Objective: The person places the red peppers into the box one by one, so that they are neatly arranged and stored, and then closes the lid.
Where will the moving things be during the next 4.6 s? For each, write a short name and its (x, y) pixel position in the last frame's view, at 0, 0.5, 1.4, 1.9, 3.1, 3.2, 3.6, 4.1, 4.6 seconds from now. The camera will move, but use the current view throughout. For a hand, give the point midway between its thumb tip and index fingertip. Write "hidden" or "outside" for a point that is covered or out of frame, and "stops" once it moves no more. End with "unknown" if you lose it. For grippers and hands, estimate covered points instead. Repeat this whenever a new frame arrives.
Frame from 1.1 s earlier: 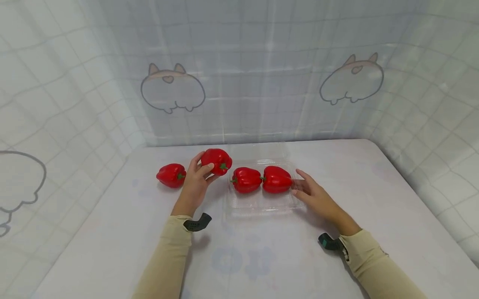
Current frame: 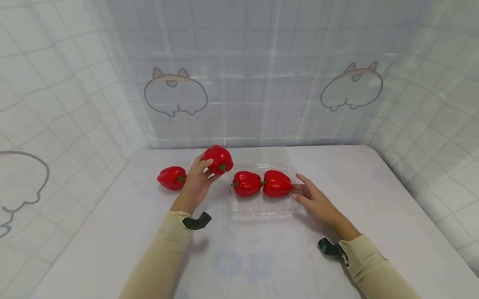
red bell pepper: (218, 159) (224, 163) (243, 171) (250, 181) (253, 196) stops
left hand: (206, 155) (212, 159) (231, 170) (238, 178) (245, 199) (245, 200) (247, 201) stops

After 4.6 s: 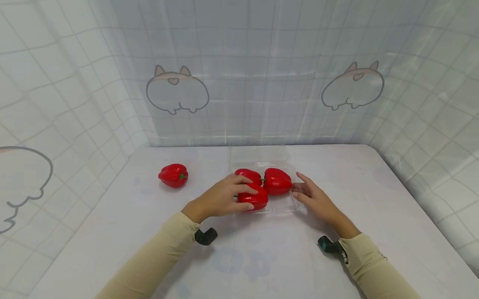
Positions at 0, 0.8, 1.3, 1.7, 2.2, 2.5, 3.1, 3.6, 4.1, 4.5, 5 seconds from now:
left hand: (248, 202) (246, 201) (244, 199) (242, 201) (241, 200) (239, 196) (218, 183) (195, 171) (173, 167) (168, 168) (168, 172)

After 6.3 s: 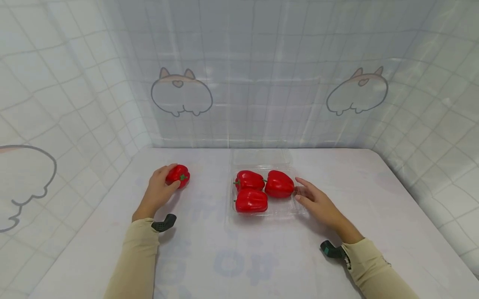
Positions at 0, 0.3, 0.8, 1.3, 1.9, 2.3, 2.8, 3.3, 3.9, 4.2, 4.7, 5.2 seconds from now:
red bell pepper: (177, 176) (178, 175) (178, 175) (176, 175) (175, 175) (176, 176) (184, 169) (195, 169) (204, 167) (208, 169) (215, 167) (222, 167)
left hand: (168, 174) (171, 174) (175, 172) (171, 171) (171, 171) (166, 164) (174, 159) (181, 157) (190, 158) (193, 161) (199, 159) (207, 159)

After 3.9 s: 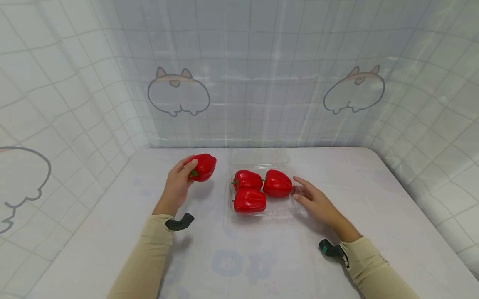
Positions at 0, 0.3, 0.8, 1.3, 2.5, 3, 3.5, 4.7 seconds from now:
red bell pepper: (202, 167) (206, 169) (213, 167) (220, 167) (241, 171) (245, 175) (258, 175) (282, 192)
left hand: (188, 158) (191, 161) (196, 159) (204, 159) (227, 169) (233, 172) (247, 171) (276, 192)

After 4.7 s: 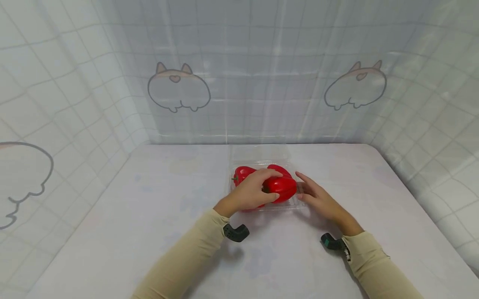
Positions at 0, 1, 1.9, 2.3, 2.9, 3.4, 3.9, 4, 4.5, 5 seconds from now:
left hand: (275, 188) (276, 196) (275, 199) (276, 201) (273, 197) (273, 198) (273, 197) (273, 197) (272, 198) (247, 176)

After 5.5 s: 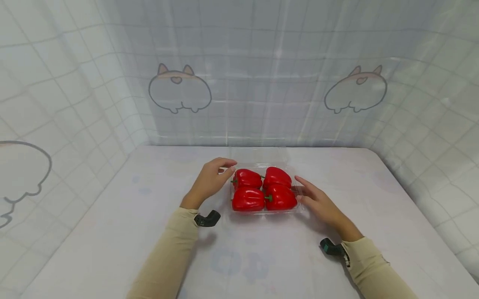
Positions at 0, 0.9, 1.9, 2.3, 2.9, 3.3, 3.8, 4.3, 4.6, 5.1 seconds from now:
left hand: (228, 167) (222, 160) (225, 161) (223, 153) (222, 154) (220, 155) (221, 147) (218, 154) (219, 160) (226, 175)

